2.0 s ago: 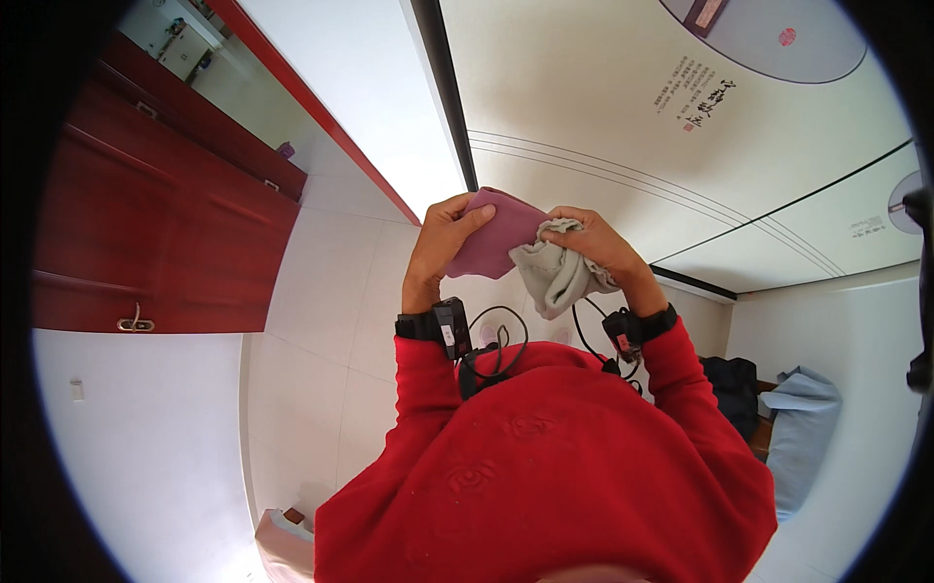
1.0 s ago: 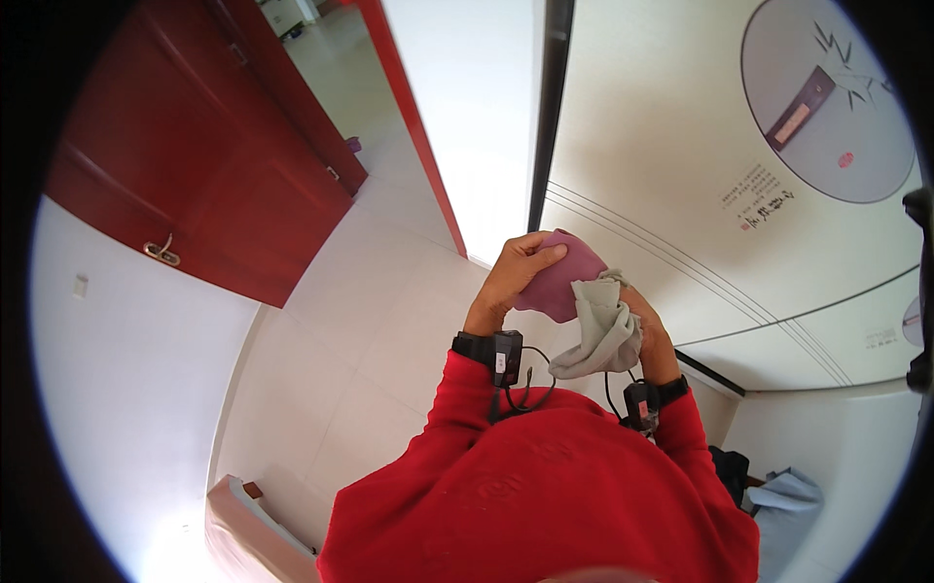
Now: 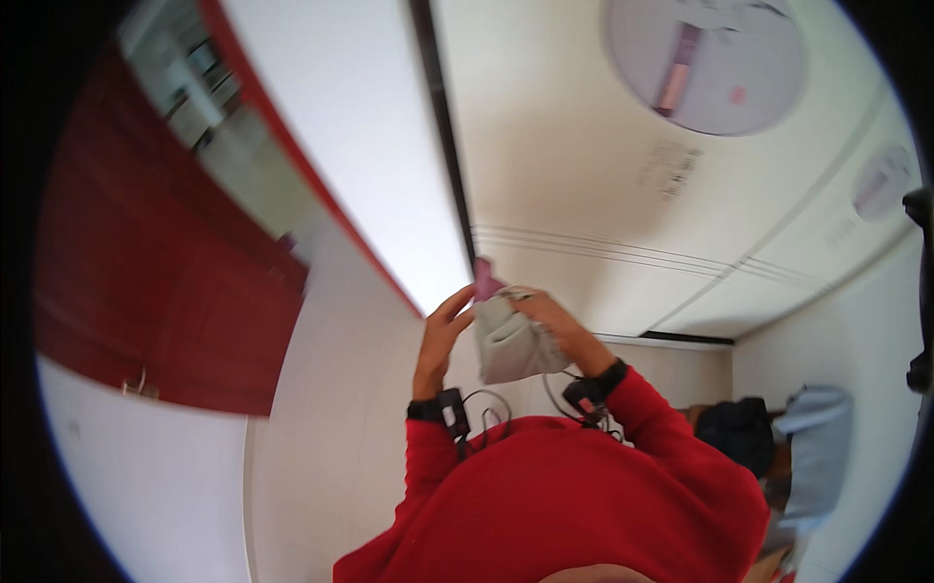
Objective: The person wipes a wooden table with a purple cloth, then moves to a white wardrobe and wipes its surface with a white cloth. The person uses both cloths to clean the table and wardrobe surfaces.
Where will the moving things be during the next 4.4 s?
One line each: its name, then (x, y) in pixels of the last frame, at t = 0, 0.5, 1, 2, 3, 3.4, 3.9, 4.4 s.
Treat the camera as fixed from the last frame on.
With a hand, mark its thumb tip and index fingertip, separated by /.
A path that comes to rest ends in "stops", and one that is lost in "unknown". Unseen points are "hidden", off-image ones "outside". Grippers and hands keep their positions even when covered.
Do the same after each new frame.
purple cloth: (486, 278) (488, 291) (483, 298) (468, 282) (492, 269) (494, 271) (501, 278) (456, 244)
left hand: (474, 310)/(471, 287) (489, 315)/(488, 286) (492, 323)/(495, 298) (430, 284)/(468, 253) (476, 274)/(508, 265) (481, 281)/(512, 277) (496, 283)/(528, 280) (448, 229)/(456, 228)
right hand: (506, 303)/(493, 302) (508, 300)/(497, 300) (513, 289)/(500, 292) (523, 335)/(507, 288) (492, 322)/(496, 303) (501, 318)/(506, 306) (517, 316)/(514, 309) (655, 286)/(638, 283)

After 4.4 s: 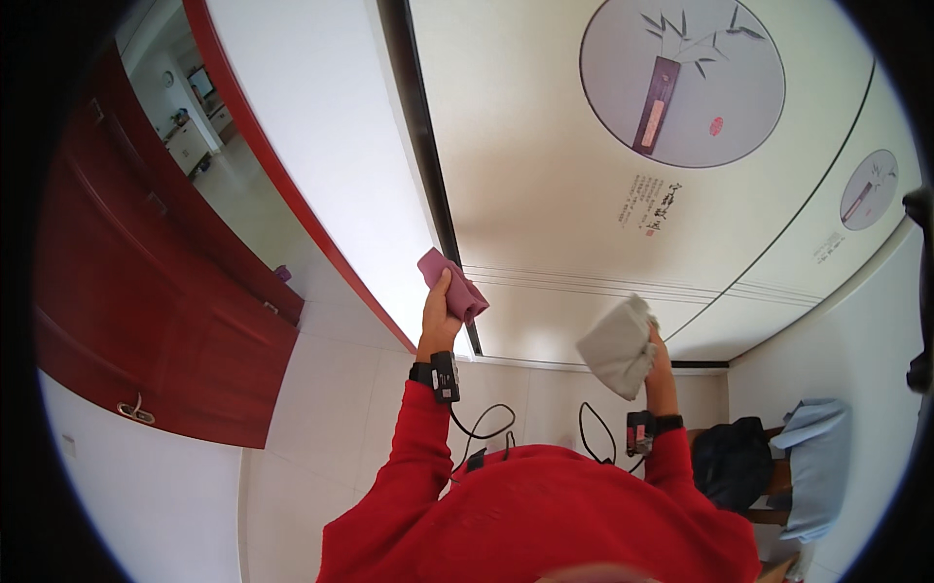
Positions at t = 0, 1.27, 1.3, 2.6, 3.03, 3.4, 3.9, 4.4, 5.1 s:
purple cloth: (454, 284) outside outside (489, 100) (590, 342) (609, 354) (621, 322) (568, 200) (493, 171)
left hand: (446, 269)/(453, 268) outside outside (473, 124)/(479, 101) (585, 353)/(606, 314) (608, 360)/(619, 344) (626, 326)/(629, 312) (574, 197)/(569, 184) (494, 156)/(483, 141)
right hand: (646, 319)/(630, 317) (719, 363)/(710, 349) (718, 362)/(709, 349) (694, 348)/(681, 338) (680, 306)/(661, 302) (676, 305)/(652, 303) (667, 330)/(643, 320) (789, 276)/(781, 268) (862, 149)/(874, 131)

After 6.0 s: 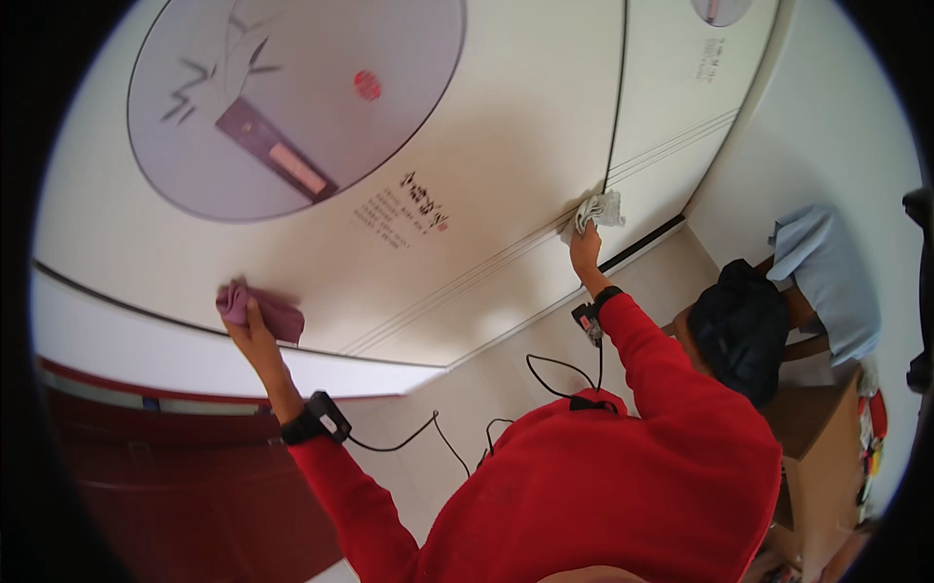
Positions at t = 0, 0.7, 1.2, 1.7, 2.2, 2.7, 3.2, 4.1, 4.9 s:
purple cloth: (263, 310) (266, 301) (268, 298) (275, 285) (279, 279) (281, 280) (283, 277) (333, 383) (342, 390)
left hand: (248, 298)/(230, 283) (259, 290)/(247, 279) (261, 288)/(247, 278) (270, 284)/(253, 271) (278, 283)/(262, 270) (280, 282)/(265, 270) (284, 280)/(270, 271) (311, 385)/(315, 375) (319, 393)/(323, 382)
right hand: (574, 230)/(580, 219) (436, 286)/(434, 286) (544, 115)/(555, 95) (400, 288)/(377, 279) (437, 315)/(428, 308) (448, 316)/(450, 311) (368, 308)/(367, 305) (231, 161)/(189, 157) (322, 298)/(301, 305)

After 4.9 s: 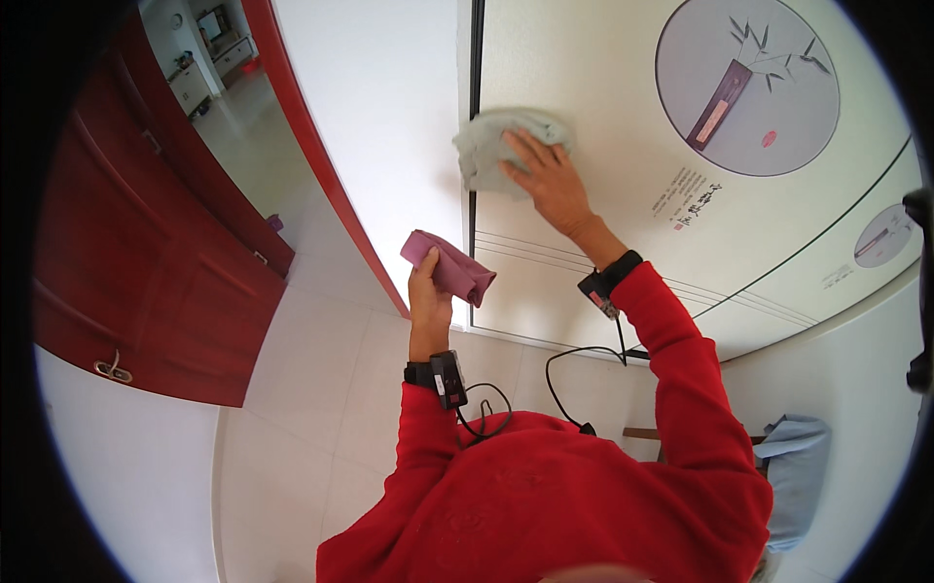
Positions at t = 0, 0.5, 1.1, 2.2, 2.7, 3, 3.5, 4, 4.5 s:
purple cloth: (450, 267) (445, 269) (468, 255) (524, 185) (532, 178) (531, 180) (534, 181) (536, 180) (519, 189)
left hand: (429, 250)/(433, 245) (426, 252)/(429, 245) (453, 237)/(457, 230) (523, 173)/(522, 161) (530, 161)/(526, 149) (529, 163)/(526, 152) (535, 165)/(529, 150) (536, 167)/(530, 149) (521, 177)/(517, 162)
right hand: (533, 181)/(508, 168) (572, 208)/(550, 186) (866, 147)/(877, 139) outside outside unknown

